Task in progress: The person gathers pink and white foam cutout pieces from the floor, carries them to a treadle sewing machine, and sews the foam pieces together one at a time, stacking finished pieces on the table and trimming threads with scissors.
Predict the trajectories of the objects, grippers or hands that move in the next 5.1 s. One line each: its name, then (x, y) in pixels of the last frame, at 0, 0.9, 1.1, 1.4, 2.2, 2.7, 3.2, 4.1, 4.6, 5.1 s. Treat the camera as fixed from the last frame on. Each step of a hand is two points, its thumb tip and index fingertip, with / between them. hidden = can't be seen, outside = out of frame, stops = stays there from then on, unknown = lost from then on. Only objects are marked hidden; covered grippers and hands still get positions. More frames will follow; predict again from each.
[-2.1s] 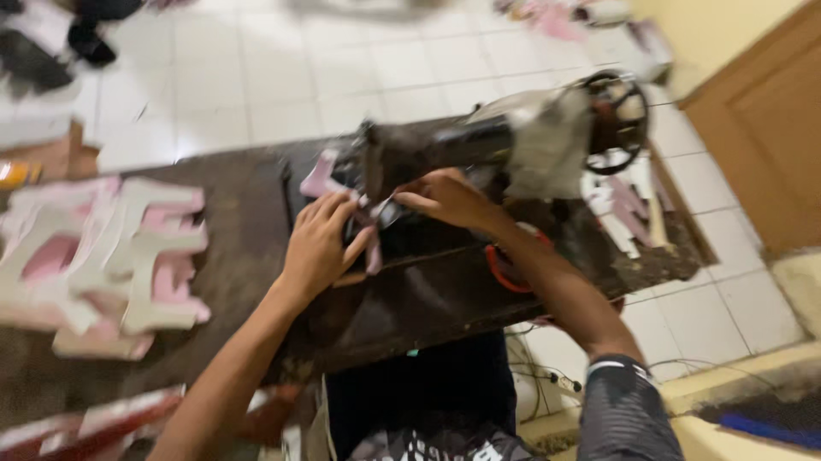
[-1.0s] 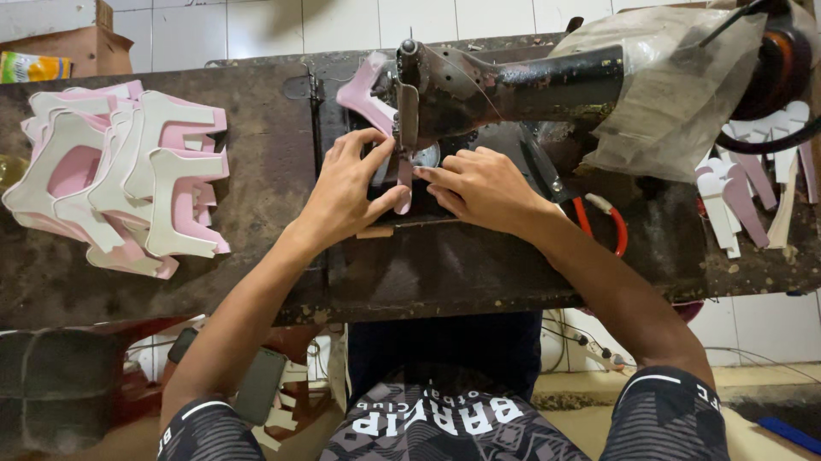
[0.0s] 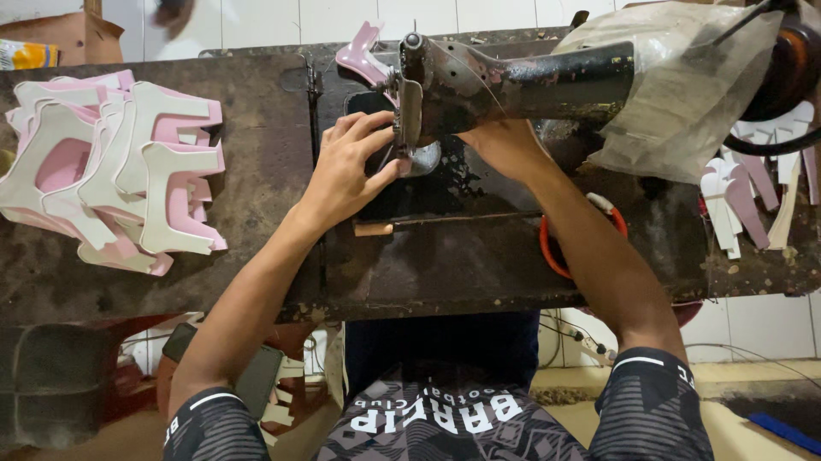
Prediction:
pink and white foam cutout with strap: (378, 77) (355, 88) (346, 102) (292, 215) (417, 262) (427, 238) (432, 225) (434, 191) (435, 167) (436, 163)
left hand: (401, 166)/(398, 129) (394, 161)/(390, 135) (392, 167)/(387, 138) (394, 185)/(383, 154) (405, 201)/(401, 175) (403, 210)/(403, 175) (404, 207)/(404, 172) (403, 167)/(376, 132) (401, 156)/(375, 125) (397, 94)/(390, 79)
right hand: (454, 133)/(449, 109) (460, 125)/(478, 151) (464, 128)/(475, 152) (460, 126)/(454, 140) (459, 124)/(446, 126) (438, 178)/(425, 162) (438, 181)/(422, 169) (486, 188)/(483, 175) outside outside

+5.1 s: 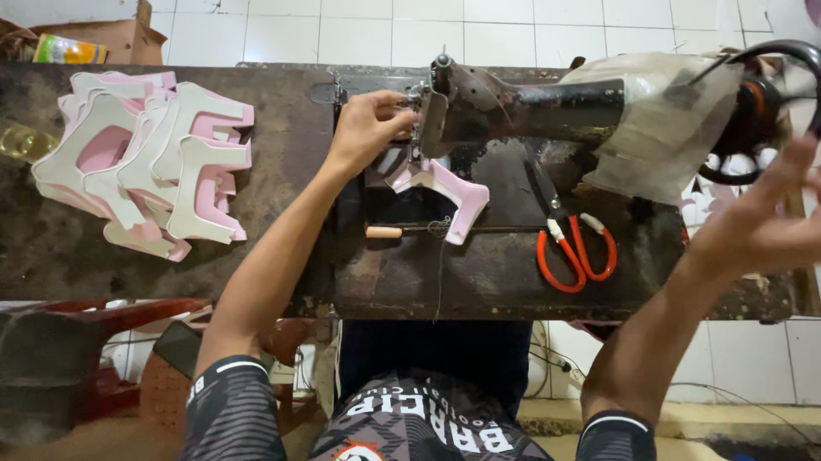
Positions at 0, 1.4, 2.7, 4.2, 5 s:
pink and white foam cutout with strap: (443, 181) (438, 176) (353, 184) (372, 160) (376, 140)
left hand: (413, 115)/(406, 102) (427, 189)/(397, 176) (424, 201)/(412, 186) (414, 212)/(419, 184) (402, 212)/(416, 175)
right hand: (812, 141)/(792, 167) (465, 169)/(462, 157) outside (432, 180)/(448, 178) (810, 107)/outside

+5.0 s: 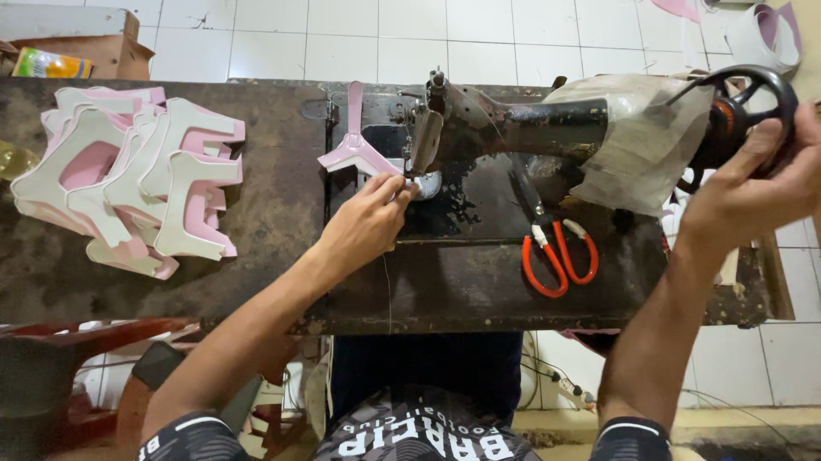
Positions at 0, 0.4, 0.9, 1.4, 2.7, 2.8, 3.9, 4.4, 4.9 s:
pink and white foam cutout with strap: (367, 155) (389, 132) (389, 132) (336, 203) (447, 195) (456, 184) (409, 172) (390, 159) (388, 165)
left hand: (394, 226)/(407, 189) (385, 202)/(396, 189) (389, 196)/(390, 185) (429, 229)/(408, 194) (394, 206)/(383, 196) (395, 206)/(388, 196) (396, 193)/(399, 163) stops
right hand: (775, 125)/(791, 110) (451, 173)/(470, 177) (465, 156)/(466, 131) (459, 154)/(452, 146) (453, 154)/(446, 155) (451, 154)/(447, 150) (457, 150)/(447, 144) (456, 157)/(449, 154) (456, 160)/(452, 158)

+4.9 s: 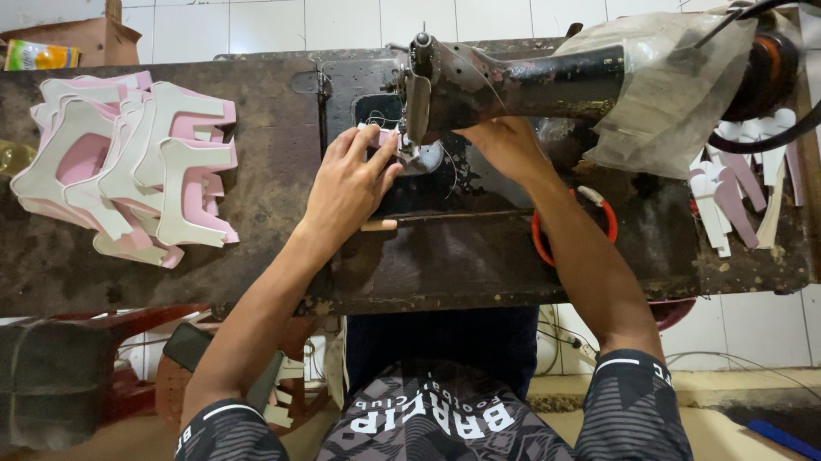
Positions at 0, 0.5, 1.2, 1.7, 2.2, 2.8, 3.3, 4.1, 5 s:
pink and white foam cutout with strap: (387, 137) (376, 113) (354, 117) (332, 149) (333, 178) (338, 132) (344, 106) (379, 135) (353, 127)
pink and white foam cutout: (173, 192) (173, 192) (173, 192) (173, 192) (173, 192) (173, 192) (173, 192) (173, 192) (184, 215)
black sewing machine handwheel: (771, 73) (771, 73) (771, 73) (771, 73) (771, 73) (771, 73) (751, 86) stops
left hand: (397, 169)/(395, 136) (396, 184)/(394, 154) (397, 167)/(393, 132) (415, 182)/(385, 144) (429, 189)/(397, 145) (406, 181)/(397, 138) (397, 162)/(394, 117) (380, 121)/(389, 100) (261, 156)/(237, 129)
right hand: (461, 127)/(457, 125) (459, 125)/(454, 119) (459, 122)/(455, 117) (467, 120)/(457, 117) (465, 125)/(459, 126) (460, 125)/(455, 128) (678, 86)/(695, 68) (453, 129)/(455, 132) (455, 154)/(451, 132)

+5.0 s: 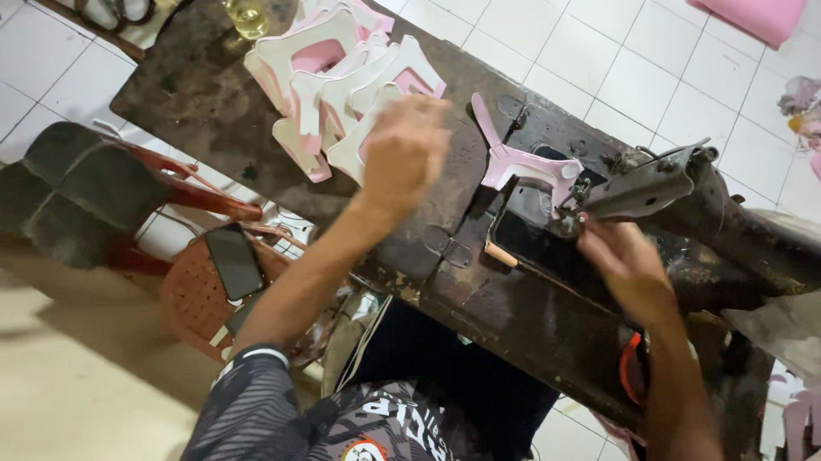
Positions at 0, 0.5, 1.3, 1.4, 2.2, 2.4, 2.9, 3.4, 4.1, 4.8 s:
pink and white foam cutout: (357, 147) (490, 251) (529, 324) (520, 313) (520, 295) (515, 291) (523, 321) (618, 343) (555, 312) (552, 287)
left hand: (441, 140)/(443, 109) (489, 248)/(492, 218) (513, 297)/(531, 300) (496, 276)/(517, 280) (525, 309)/(520, 284) (531, 299)/(525, 290) (550, 298)/(548, 303) (599, 350)/(605, 314) (527, 283)/(530, 268) (512, 272)/(535, 260)
right hand: (584, 236)/(586, 215) (502, 297)/(543, 246) (539, 290)/(524, 292) (534, 272)/(521, 269) (525, 316)/(539, 299) (536, 313)/(543, 299) (552, 331)/(539, 315) (597, 354)/(599, 334) (563, 278)/(571, 270) (547, 262)/(556, 236)

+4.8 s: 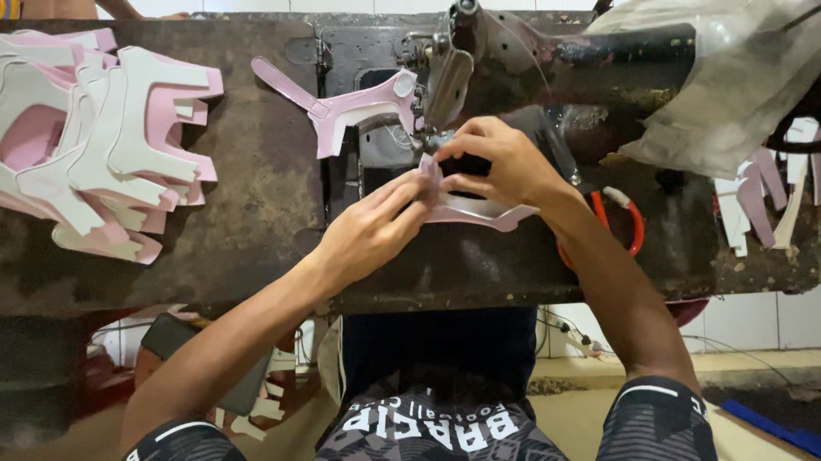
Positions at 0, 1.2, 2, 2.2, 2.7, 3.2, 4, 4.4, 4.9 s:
pink and white foam cutout with strap: (361, 105) (361, 105) (361, 105) (361, 105) (348, 18) (414, 38) outside (292, 179) (347, 196)
pink and white foam cutout: (462, 211) (468, 183) (472, 172) (453, 177) stops
orange-handled scissors: (584, 191) (584, 191) (584, 191) (579, 190) (546, 187) (527, 163) (550, 210) (505, 263) (539, 288)
left hand: (414, 222)/(425, 200) (415, 189)/(417, 175) (414, 168)/(414, 152) (406, 147)/(397, 133) (426, 63)/(411, 35) (429, 47)/(419, 22) (338, 8)/outside (331, 162)/(318, 154) (391, 187)/(373, 172)
right hand: (449, 187)/(440, 157) (467, 99)/(474, 57) (574, 190)/(588, 142) (587, 235)/(609, 188) (534, 218)/(556, 189) (508, 188)/(539, 161) (526, 228)/(552, 189) (480, 292)/(501, 236) (515, 324)/(531, 269)

